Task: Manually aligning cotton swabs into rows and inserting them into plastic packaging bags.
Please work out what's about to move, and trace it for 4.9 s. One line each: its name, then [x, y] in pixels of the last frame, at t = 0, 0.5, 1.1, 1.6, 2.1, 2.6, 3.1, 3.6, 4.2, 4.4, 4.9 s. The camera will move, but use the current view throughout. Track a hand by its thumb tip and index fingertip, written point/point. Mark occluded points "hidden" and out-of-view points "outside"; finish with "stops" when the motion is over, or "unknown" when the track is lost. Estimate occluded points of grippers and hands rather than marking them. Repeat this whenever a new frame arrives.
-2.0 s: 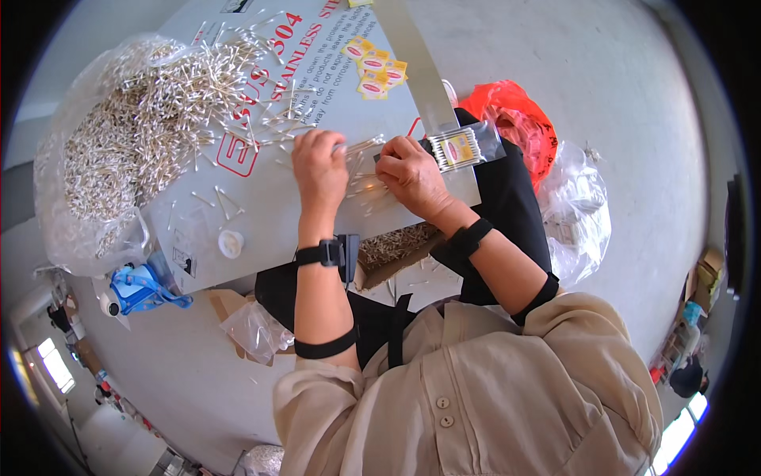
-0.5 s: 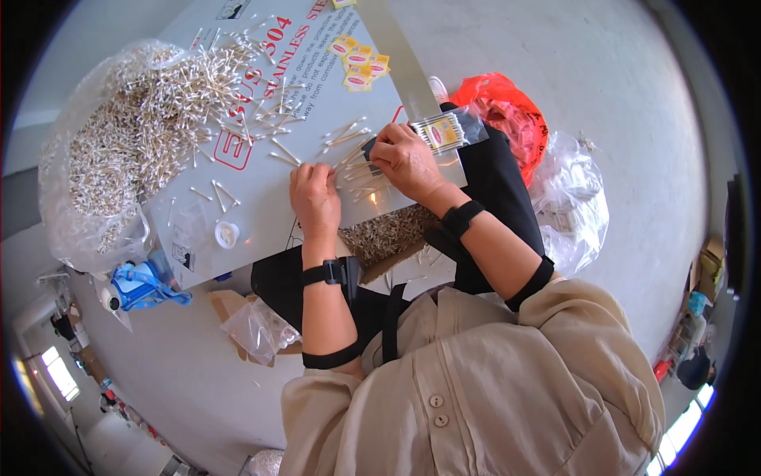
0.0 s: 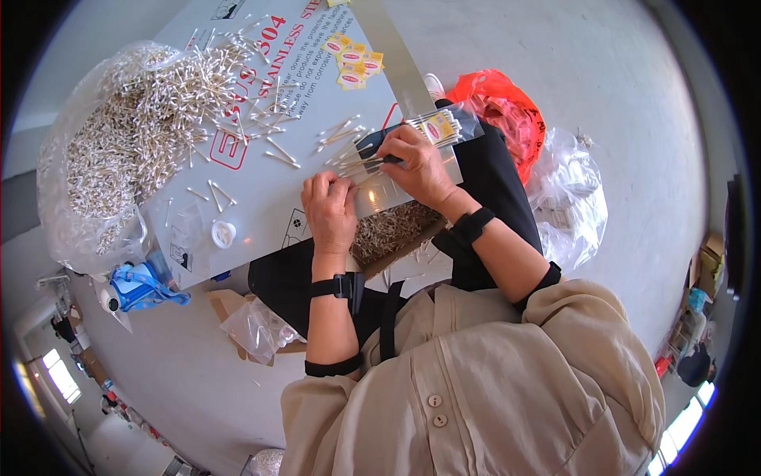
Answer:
left hand: [351, 191]/[350, 181] [362, 193]/[360, 192] [374, 179]/[340, 150] [348, 159]/[328, 140] [350, 156]/[349, 153] [339, 140]/[335, 136] [329, 121]/[331, 120] [326, 138]/[317, 119] [301, 148]/[296, 139] [283, 153]/[274, 169] [321, 127]/[320, 128]
right hand: [387, 165]/[383, 152] [394, 163]/[389, 150] [377, 144]/[371, 118] [386, 141]/[380, 119] [389, 142]/[383, 125] [388, 142]/[381, 127] [386, 143]/[381, 127] [388, 132]/[381, 114] [382, 126]/[375, 109] [388, 129]/[379, 113] [385, 129]/[377, 114]

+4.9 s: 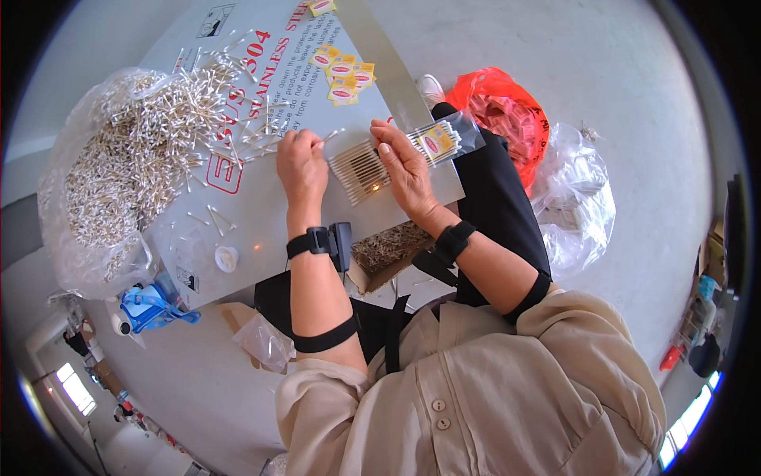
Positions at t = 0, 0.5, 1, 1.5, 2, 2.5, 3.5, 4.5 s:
left hand: [316, 144]/[314, 145] [342, 145]/[342, 140] [320, 158]/[307, 135] [397, 192]/[361, 148] [399, 202]/[373, 156] [320, 170]/[300, 146] [387, 204]/[354, 167] unknown
right hand: [380, 145]/[372, 129] [388, 138]/[378, 122] [364, 144]/[357, 124] [403, 145]/[389, 129] [397, 157]/[385, 141] [367, 143]/[360, 123] [392, 180]/[391, 178] [391, 175]/[386, 162]

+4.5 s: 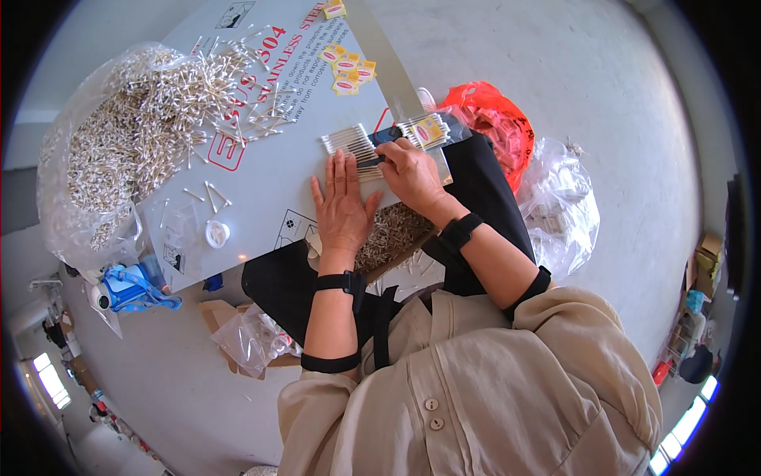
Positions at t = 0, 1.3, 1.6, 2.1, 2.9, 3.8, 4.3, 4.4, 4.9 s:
row of wooden cotton swabs: [353, 154] [354, 155] [354, 155] [360, 166] [365, 163] [377, 148] [394, 142] stops
small bunch of wooden cotton swabs: hidden [344, 137] [344, 138] [341, 138] [330, 120] stops
right hand: [383, 164]/[380, 152] [370, 144]/[369, 139] [366, 145]/[368, 145] [356, 133]/[359, 131] [386, 175]/[370, 155] unknown

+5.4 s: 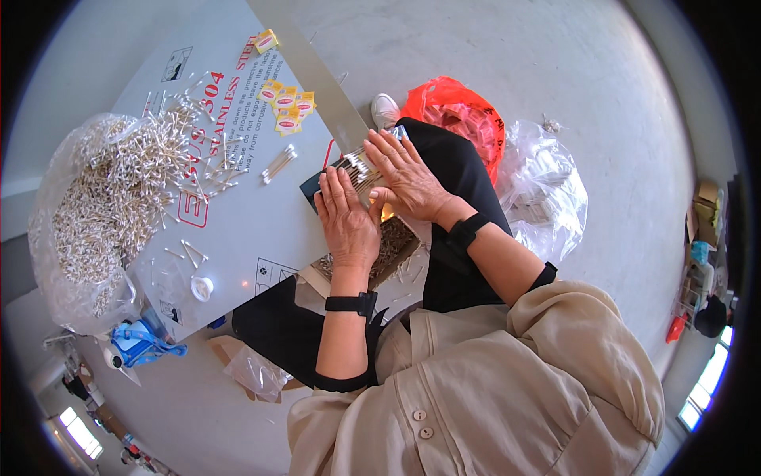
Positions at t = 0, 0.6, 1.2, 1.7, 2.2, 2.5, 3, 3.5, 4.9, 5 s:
row of wooden cotton swabs: [348, 174] [346, 173] [344, 176] [355, 170] [366, 164] [368, 163] [375, 160] stops
flat black guide strip: [310, 189] [310, 189] [310, 189] [310, 189] [310, 189] [320, 189] [332, 175] [295, 182] stops
small bunch of wooden cotton swabs: [279, 163] [279, 163] [279, 163] [279, 163] [279, 163] [279, 163] [279, 163] [294, 171] [290, 194] [291, 194]
right hand: [367, 197]/[367, 141] [367, 197]/[367, 141] [371, 176]/[376, 131] [385, 132]/[373, 121] [390, 131]/[375, 119] [396, 130]/[386, 113] [406, 129]/[415, 102] [307, 175]/[290, 151] [330, 222]/[310, 192] [331, 220]/[312, 191]

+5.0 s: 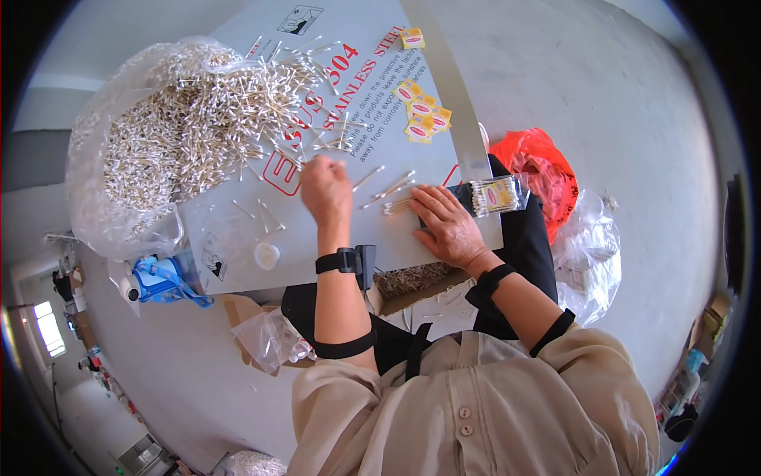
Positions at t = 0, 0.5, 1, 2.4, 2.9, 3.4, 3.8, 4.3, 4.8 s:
small bunch of wooden cotton swabs: [397, 198] [396, 198] [397, 198] [407, 201] [403, 204] [407, 205] [414, 205] [411, 211] [410, 211]
left hand: [341, 165]/[332, 169] [317, 173]/[316, 163] [360, 160]/[359, 157] [405, 222]/[381, 186] [365, 184]/[343, 161] [360, 193]/[348, 172] [395, 195]/[395, 192] [384, 203]/[380, 203] [353, 194]/[351, 193]
right hand: [420, 233]/[415, 201] [419, 232]/[414, 203] [418, 232]/[413, 203] [427, 206]/[422, 196] [425, 174]/[420, 155] [426, 165]/[421, 148] [432, 201]/[432, 197] [440, 202]/[437, 198] [440, 201]/[437, 197]

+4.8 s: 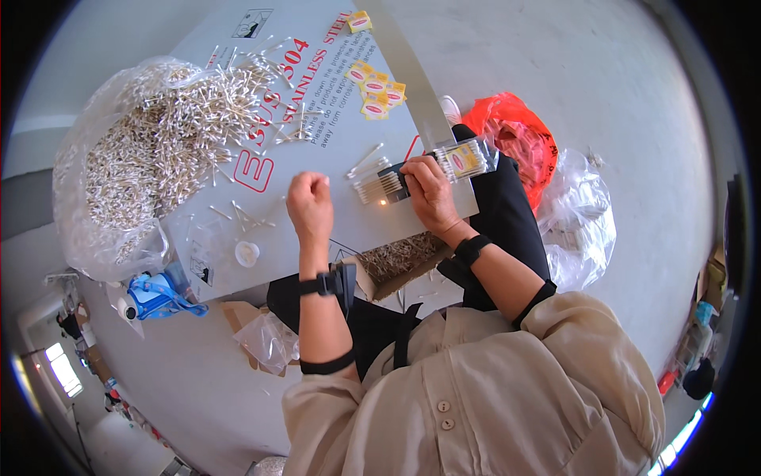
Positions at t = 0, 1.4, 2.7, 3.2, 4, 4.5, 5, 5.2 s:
left hand: [323, 181]/[321, 181] [299, 150]/[300, 160] [292, 168]/[285, 174] [300, 184]/[301, 177] [350, 142]/[344, 140] [342, 139]/[342, 137] [332, 146]/[331, 130] [348, 169]/[350, 156]

